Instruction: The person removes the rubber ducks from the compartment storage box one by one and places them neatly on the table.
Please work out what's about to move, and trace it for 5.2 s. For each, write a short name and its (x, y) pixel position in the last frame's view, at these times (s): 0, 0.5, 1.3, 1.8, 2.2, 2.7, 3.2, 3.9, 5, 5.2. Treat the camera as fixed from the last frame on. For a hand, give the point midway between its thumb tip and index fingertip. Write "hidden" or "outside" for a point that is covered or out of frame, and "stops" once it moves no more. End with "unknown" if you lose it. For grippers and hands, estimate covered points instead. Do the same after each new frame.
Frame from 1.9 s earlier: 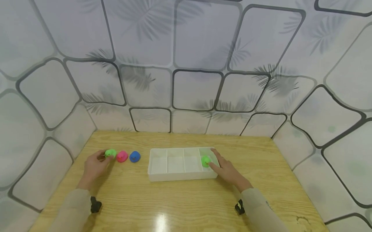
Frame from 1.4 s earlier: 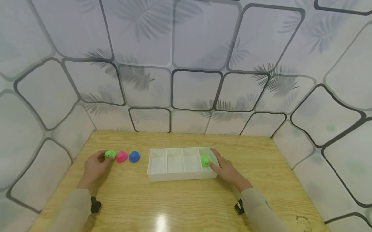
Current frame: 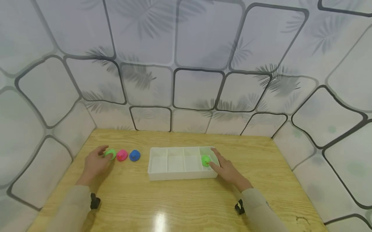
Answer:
left hand: (111, 149) (122, 137) (152, 137) (175, 143) (188, 148) (196, 152) (202, 155) (206, 158) (207, 164) (208, 163)

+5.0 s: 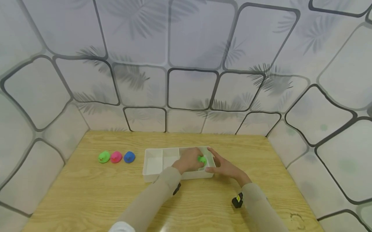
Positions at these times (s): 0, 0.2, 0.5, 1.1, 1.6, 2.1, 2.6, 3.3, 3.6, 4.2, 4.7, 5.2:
green rubber duck: (202, 160) (203, 160) (203, 161) (203, 157) (202, 155) (201, 153) (198, 152) (190, 146) (186, 144) (178, 142) (170, 140) (160, 139)
left hand: (202, 164) (203, 163) (203, 161) (205, 157) (203, 155) (202, 153) (200, 153) (191, 146) (187, 144) (180, 143) (172, 141) (161, 140)

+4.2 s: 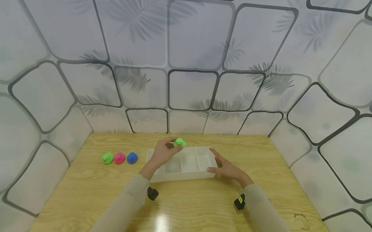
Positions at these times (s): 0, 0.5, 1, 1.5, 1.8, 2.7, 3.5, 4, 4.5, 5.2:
green rubber duck: (180, 142) (172, 141) (161, 140) (150, 140) (144, 140) (117, 144) (97, 148) (93, 151) (93, 153) (94, 155)
left hand: (181, 143) (173, 141) (162, 141) (151, 140) (145, 140) (118, 144) (98, 147) (93, 151) (92, 153) (93, 154)

